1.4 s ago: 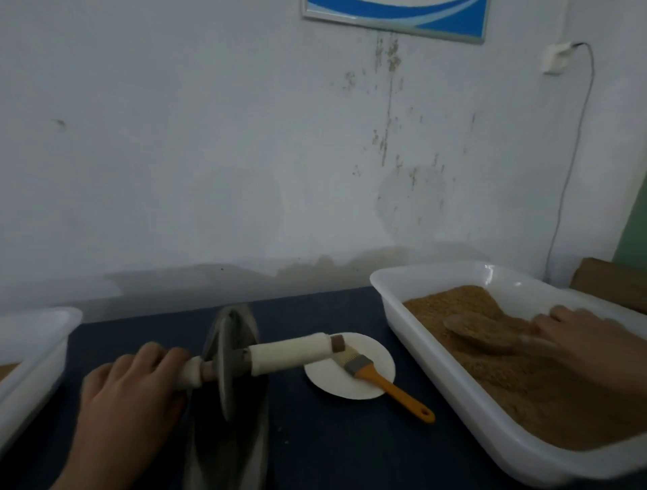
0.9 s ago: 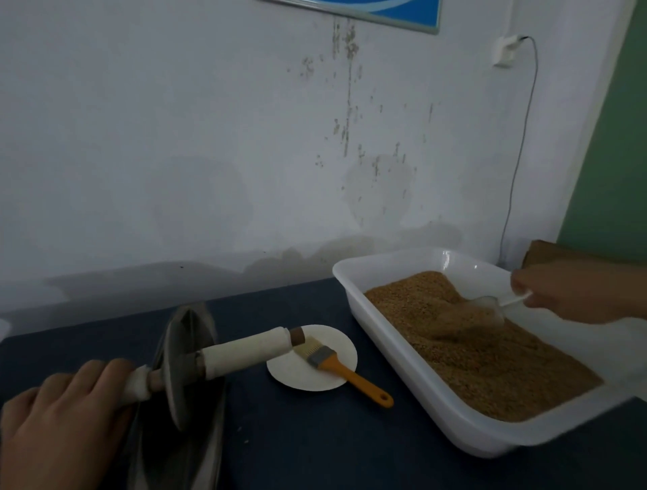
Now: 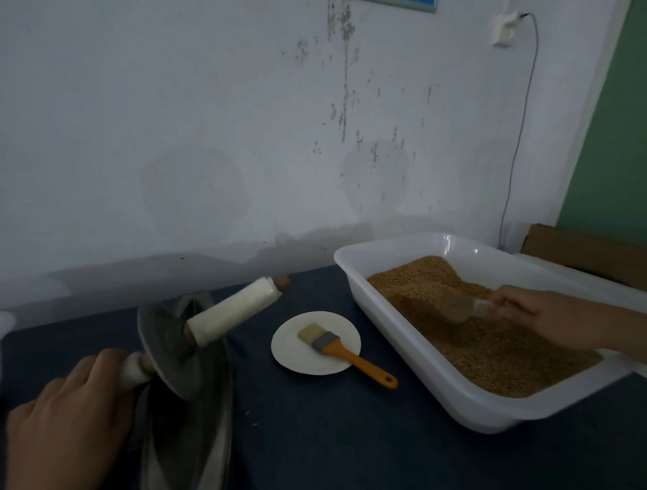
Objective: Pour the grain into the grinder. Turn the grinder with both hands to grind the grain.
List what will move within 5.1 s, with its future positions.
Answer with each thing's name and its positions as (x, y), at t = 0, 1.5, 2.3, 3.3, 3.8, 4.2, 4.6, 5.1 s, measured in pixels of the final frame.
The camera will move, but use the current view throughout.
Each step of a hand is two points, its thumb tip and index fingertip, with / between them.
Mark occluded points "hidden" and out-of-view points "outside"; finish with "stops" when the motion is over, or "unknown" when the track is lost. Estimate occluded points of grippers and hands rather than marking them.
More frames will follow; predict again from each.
metal grinding wheel with white-wrapped handles: (170, 351) hidden (82, 319) (104, 321) (107, 320) (114, 323) hidden hidden
clear plastic scoop: (457, 307) hidden (248, 352) (239, 342) (243, 349) (259, 328) (320, 323) (379, 318)

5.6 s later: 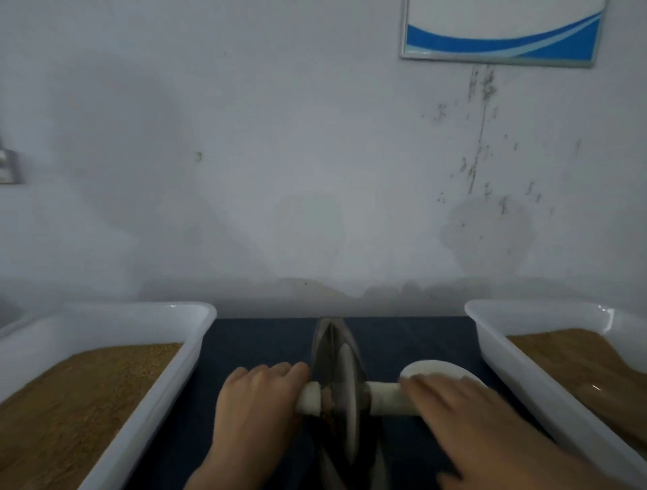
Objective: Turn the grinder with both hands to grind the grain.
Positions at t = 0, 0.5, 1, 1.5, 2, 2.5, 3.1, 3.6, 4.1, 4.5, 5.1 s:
metal grinding wheel with white-wrapped handles: hidden (344, 370) (351, 400) (347, 377) (353, 402) (341, 362) (352, 394) (343, 373) (346, 386) (343, 363) (343, 378)

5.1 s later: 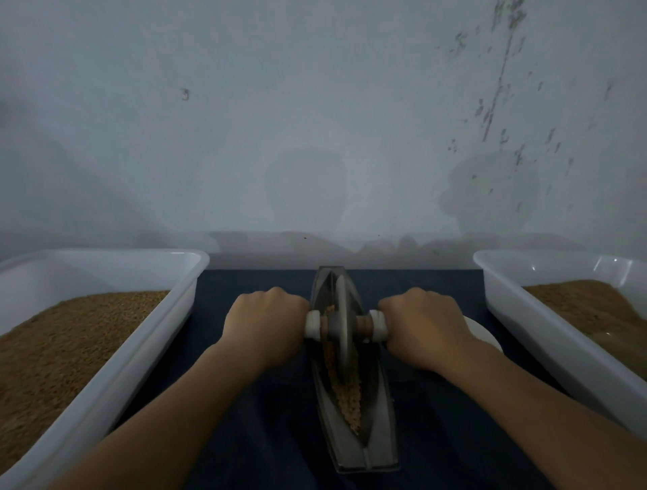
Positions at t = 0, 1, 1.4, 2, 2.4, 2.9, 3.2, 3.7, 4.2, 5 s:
metal grinding wheel with white-wrapped handles: (344, 324) (343, 317) (342, 313) (343, 312) (348, 319) (344, 320) (340, 303) (352, 336) (344, 319) (340, 301)
left hand: (297, 324)/(293, 320) (296, 317)/(297, 312) (298, 325)/(295, 318) (297, 311)/(296, 306) (298, 319)/(297, 312) (293, 319)/(295, 315) (289, 305)/(292, 303) (294, 335)/(296, 329) (293, 320)/(294, 317) (294, 301)/(295, 302)
right hand: (388, 332)/(391, 324) (383, 324)/(388, 316) (383, 324)/(387, 315) (382, 320)/(386, 311) (387, 331)/(394, 325) (391, 330)/(389, 321) (380, 311)/(384, 307) (393, 347)/(398, 340) (384, 328)/(383, 320) (377, 311)/(378, 305)

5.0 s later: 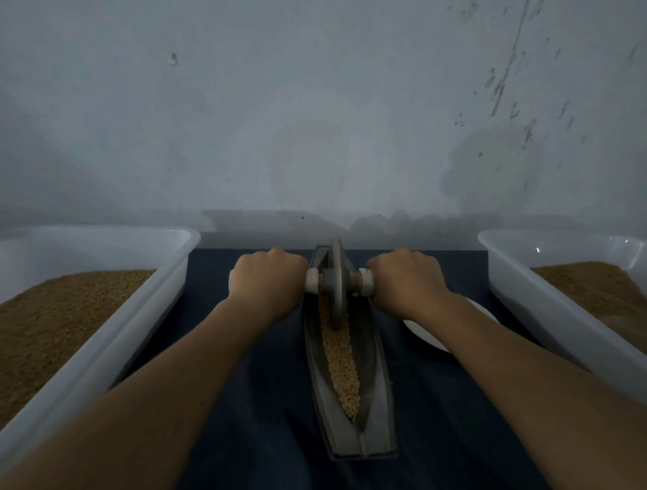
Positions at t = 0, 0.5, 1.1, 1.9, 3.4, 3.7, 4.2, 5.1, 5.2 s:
metal grinding wheel with white-wrapped handles: (337, 281) (343, 306) (345, 311) (339, 299) (338, 284) (343, 301) (344, 301) (342, 297) (338, 283)
left hand: (289, 281)/(290, 282) (289, 306)/(291, 302) (289, 315)/(290, 311) (289, 300)/(289, 297) (292, 282)/(292, 279) (289, 300)/(289, 298) (290, 296)/(291, 291) (291, 292)/(291, 289) (292, 279)/(293, 276)
right hand: (376, 292)/(377, 286) (388, 315)/(388, 309) (388, 321)/(391, 316) (380, 307)/(383, 300) (379, 295)/(386, 290) (384, 310)/(387, 304) (383, 309)/(391, 303) (382, 304)/(389, 298) (375, 291)/(383, 285)

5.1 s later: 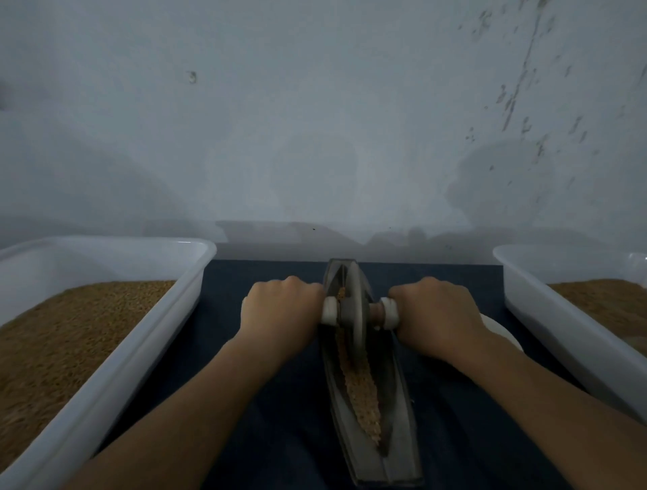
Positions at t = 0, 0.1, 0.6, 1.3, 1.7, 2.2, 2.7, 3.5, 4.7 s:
metal grinding wheel with white-wrapped handles: (357, 312) (352, 297) (366, 343) (357, 311) (361, 327) (357, 313) (353, 308) (358, 314) (351, 287)
left hand: (305, 306)/(305, 303) (306, 292)/(307, 289) (295, 344)/(298, 343) (298, 313)/(302, 311) (293, 326)/(298, 325) (301, 309)/(304, 307) (303, 300)/(305, 299) (307, 300)/(310, 297) (308, 282)/(311, 283)
right hand: (397, 320)/(405, 313) (390, 306)/(398, 300) (420, 356)/(429, 350) (402, 323)/(405, 316) (409, 335)/(415, 329) (403, 325)/(406, 319) (399, 318)/(405, 311) (403, 326)/(410, 321) (391, 300)/(397, 297)

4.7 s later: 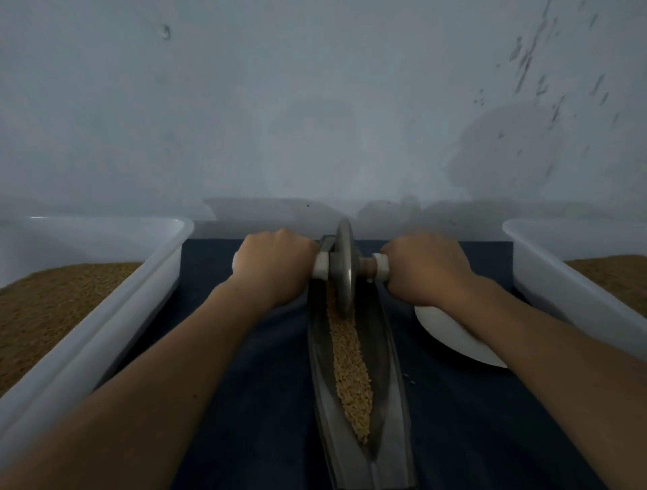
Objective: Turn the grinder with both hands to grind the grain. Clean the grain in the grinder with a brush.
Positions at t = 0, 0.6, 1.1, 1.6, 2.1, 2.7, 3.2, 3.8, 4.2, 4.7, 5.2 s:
metal grinding wheel with white-wrapped handles: (345, 267) (338, 306) (298, 270) (276, 259) (260, 258) (261, 259) (263, 257) (270, 257) (275, 258) (278, 260) (283, 261)
orange-handled brush: hidden (542, 367) (516, 346) (484, 255) (332, 247) (338, 259) (358, 308) (377, 338) (390, 301) (372, 301) (362, 299)
left hand: (296, 262)/(300, 263) (286, 319)/(283, 320) (274, 309)/(270, 311) (276, 309)/(270, 312) (264, 308)/(262, 311) (267, 307)/(263, 313) (265, 310)/(262, 316) (273, 308)/(267, 312) (277, 309)/(270, 311) (279, 310)/(271, 313) (283, 310)/(274, 313)
right hand: (389, 280)/(395, 277) (508, 318)/(491, 248) (540, 381)/(527, 351) (487, 259)/(486, 271) (355, 250)/(356, 259) (353, 253)/(361, 271) (364, 285)/(370, 291) (374, 266)/(397, 302) (393, 241)/(409, 269) (373, 244)/(402, 273) (367, 251)/(391, 275)

